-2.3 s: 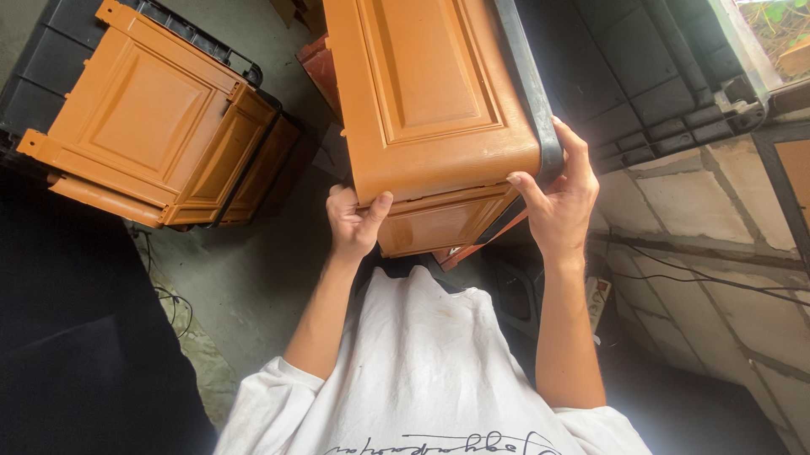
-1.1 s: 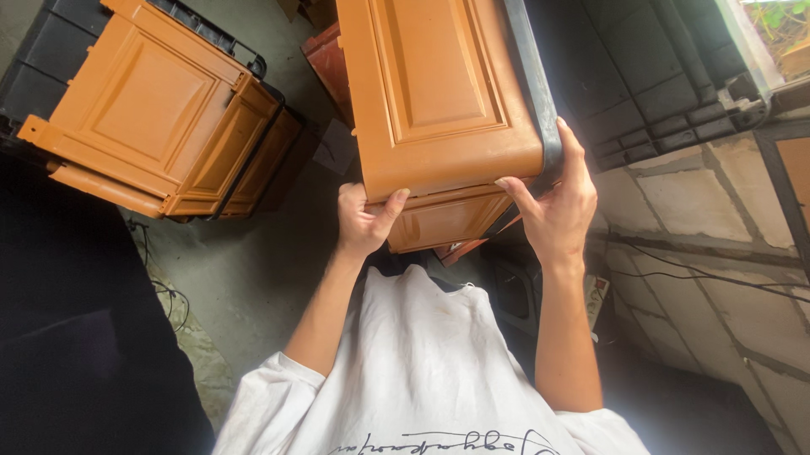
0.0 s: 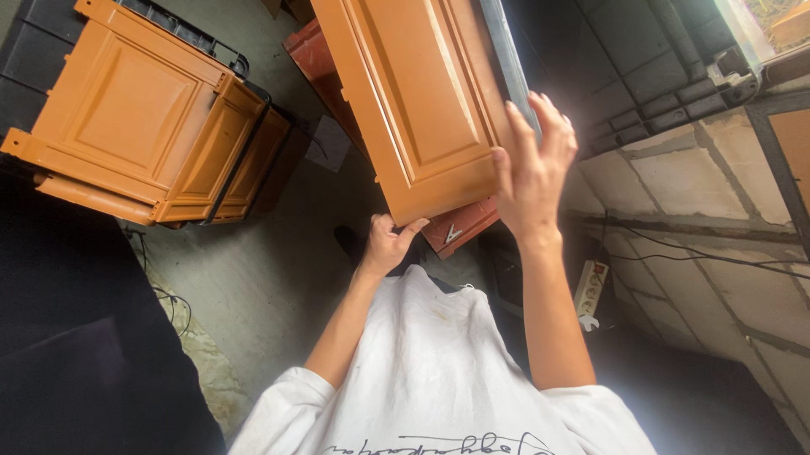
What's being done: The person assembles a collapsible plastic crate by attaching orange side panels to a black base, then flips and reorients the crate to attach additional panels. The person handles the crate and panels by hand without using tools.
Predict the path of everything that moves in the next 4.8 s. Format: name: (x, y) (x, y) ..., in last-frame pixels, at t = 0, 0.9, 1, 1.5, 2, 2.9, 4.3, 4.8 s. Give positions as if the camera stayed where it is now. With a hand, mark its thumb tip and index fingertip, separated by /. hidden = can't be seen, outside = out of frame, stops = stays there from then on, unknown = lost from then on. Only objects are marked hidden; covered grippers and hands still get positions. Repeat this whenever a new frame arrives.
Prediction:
left hand: (425, 222)/(424, 219) (421, 218)/(421, 216) (417, 213)/(416, 212) (413, 211)/(411, 213) (415, 209)/(415, 208) (372, 162)/(364, 154) (432, 209)/(428, 205) (483, 260)/(481, 259)
right hand: (497, 147)/(514, 106) (483, 139)/(489, 109) (503, 161)/(538, 132) (482, 176)/(533, 153) (496, 166)/(526, 140) (503, 141)/(550, 144) (522, 186)/(585, 155) (573, 228)/(602, 193)

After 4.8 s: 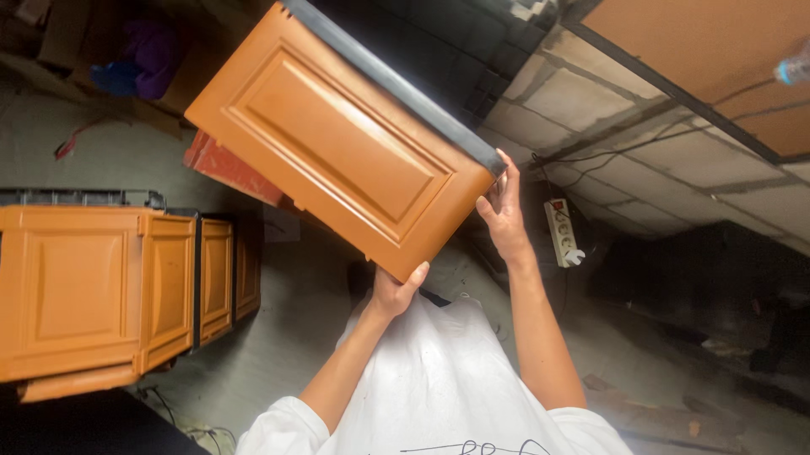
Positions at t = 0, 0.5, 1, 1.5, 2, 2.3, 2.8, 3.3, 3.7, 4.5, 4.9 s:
left hand: (424, 266)/(423, 266) (439, 275)/(439, 245) (234, 149)/(255, 156) (281, 68)/(307, 59) (223, 48)/(253, 41) (226, 63)/(245, 48) (245, 64)/(262, 35) (319, 106)/(339, 66) (333, 61)/outside (346, 29)/(368, 1) (339, 28)/outside
right hand: (478, 202)/(498, 153) (507, 186)/(533, 146) (508, 152)/(568, 145) (510, 156)/(560, 139) (486, 122)/(528, 102) (474, 116)/(511, 89) (453, 104)/(493, 94) (310, 133)/(385, 75) (340, 146)/(400, 88) (344, 172)/(366, 136) (359, 157)/(362, 140)

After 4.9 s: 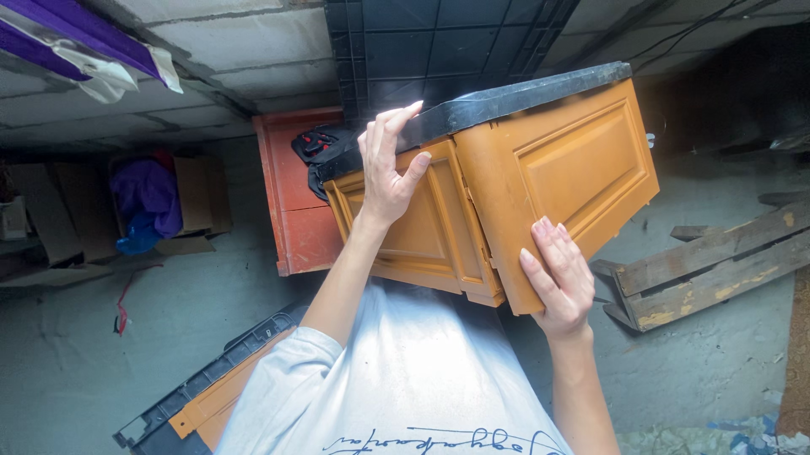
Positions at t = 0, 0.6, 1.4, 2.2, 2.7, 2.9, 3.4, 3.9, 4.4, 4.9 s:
left hand: (430, 157)/(416, 105) (441, 162)/(410, 117) (443, 180)/(406, 130) (426, 148)/(409, 130) (456, 166)/(415, 144) (448, 171)/(411, 151) (434, 162)/(406, 146) (413, 154)/(395, 153) (399, 138)/(388, 144) (415, 163)/(393, 154)
right hand: (520, 262)/(521, 250) (520, 253)/(519, 241) (529, 252)/(530, 241) (528, 253)/(529, 238) (509, 261)/(502, 250) (506, 263)/(501, 251) (497, 261)/(491, 247) (491, 265)/(486, 253) (497, 268)/(494, 257) (488, 258)/(481, 246)

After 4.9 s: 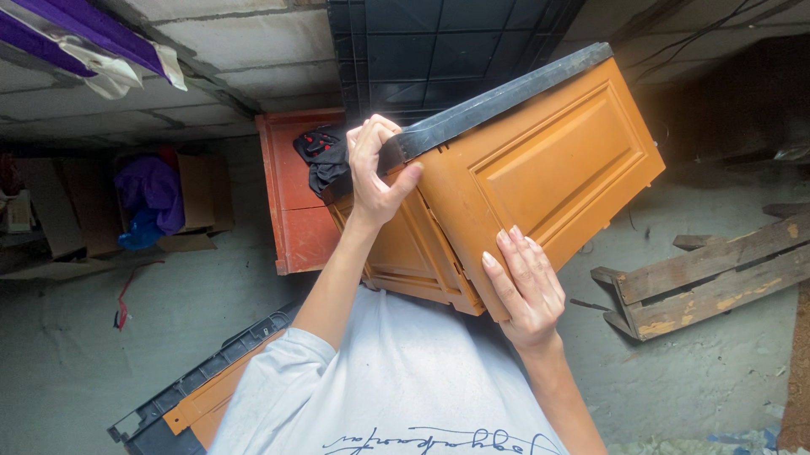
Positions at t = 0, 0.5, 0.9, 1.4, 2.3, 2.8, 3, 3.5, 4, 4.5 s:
left hand: (422, 168)/(400, 158) (412, 152)/(397, 154) (405, 145)/(391, 143) (393, 157)/(390, 156) (354, 146)/(349, 157) (349, 157)/(345, 166) (333, 155)/(344, 167) (311, 156)/(330, 171) (283, 149)/(306, 167) (283, 159)/(308, 173)
right hand: (491, 265)/(484, 252) (496, 266)/(491, 253) (500, 270)/(498, 259) (483, 262)/(479, 250) (455, 265)/(450, 249) (444, 259)/(437, 243) (432, 269)/(421, 255) (405, 279)/(390, 263) (366, 274)/(335, 251) (362, 274)/(333, 247)

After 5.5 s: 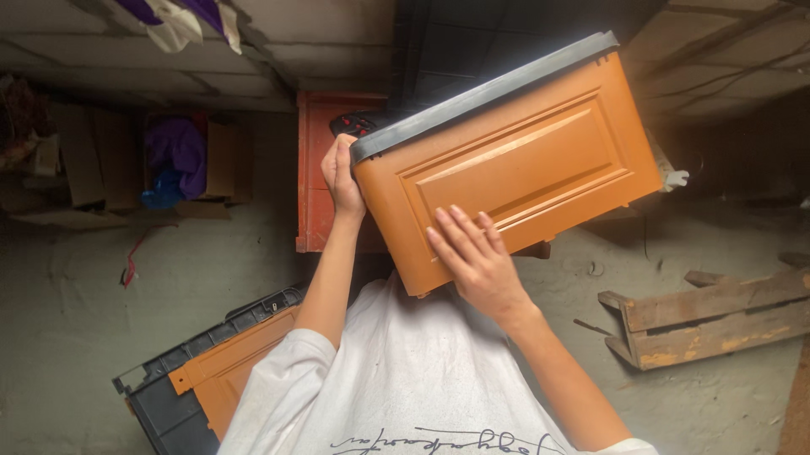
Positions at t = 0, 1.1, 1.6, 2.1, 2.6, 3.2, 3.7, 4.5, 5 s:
left hand: (341, 143)/(361, 159) (642, 234)/(633, 225) (601, 267)/(576, 243) (542, 247)/(538, 231) (547, 250)/(536, 233) (546, 257)/(532, 241) (509, 262)/(490, 244) (424, 271)/(432, 251) (383, 263)/(395, 253)
right hand: (462, 256)/(433, 227) (618, 237)/(678, 185) (630, 234)/(653, 191) (617, 271)/(620, 217) (649, 106)/(617, 97) (641, 120)/(609, 120) (647, 135)/(610, 142) (426, 161)/(425, 125) (401, 139)/(415, 118)

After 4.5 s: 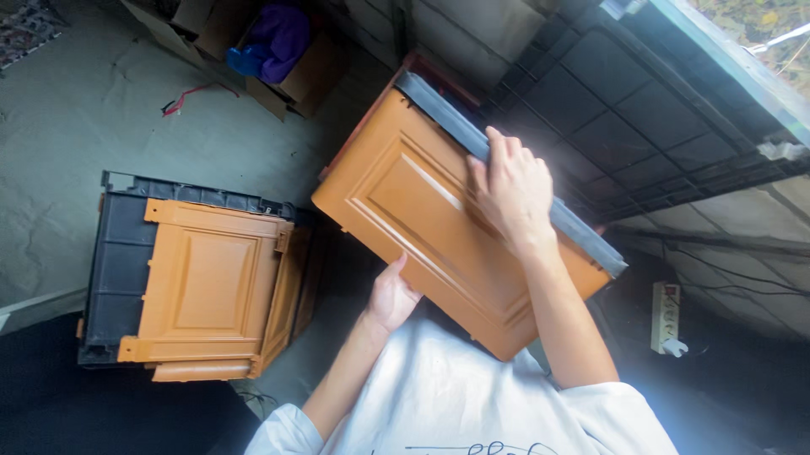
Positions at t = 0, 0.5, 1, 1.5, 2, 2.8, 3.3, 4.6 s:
left hand: (402, 253)/(420, 243) (375, 221)/(390, 220) (377, 218)/(391, 218) (386, 223)/(399, 223) (385, 229)/(399, 228) (387, 222)/(400, 220) stops
right hand: (472, 159)/(492, 130) (465, 127)/(488, 121) (468, 123)/(489, 117) (471, 122)/(492, 116) (473, 119)/(494, 114) (472, 119)/(491, 115) (476, 120)/(495, 116) (478, 119)/(498, 117)

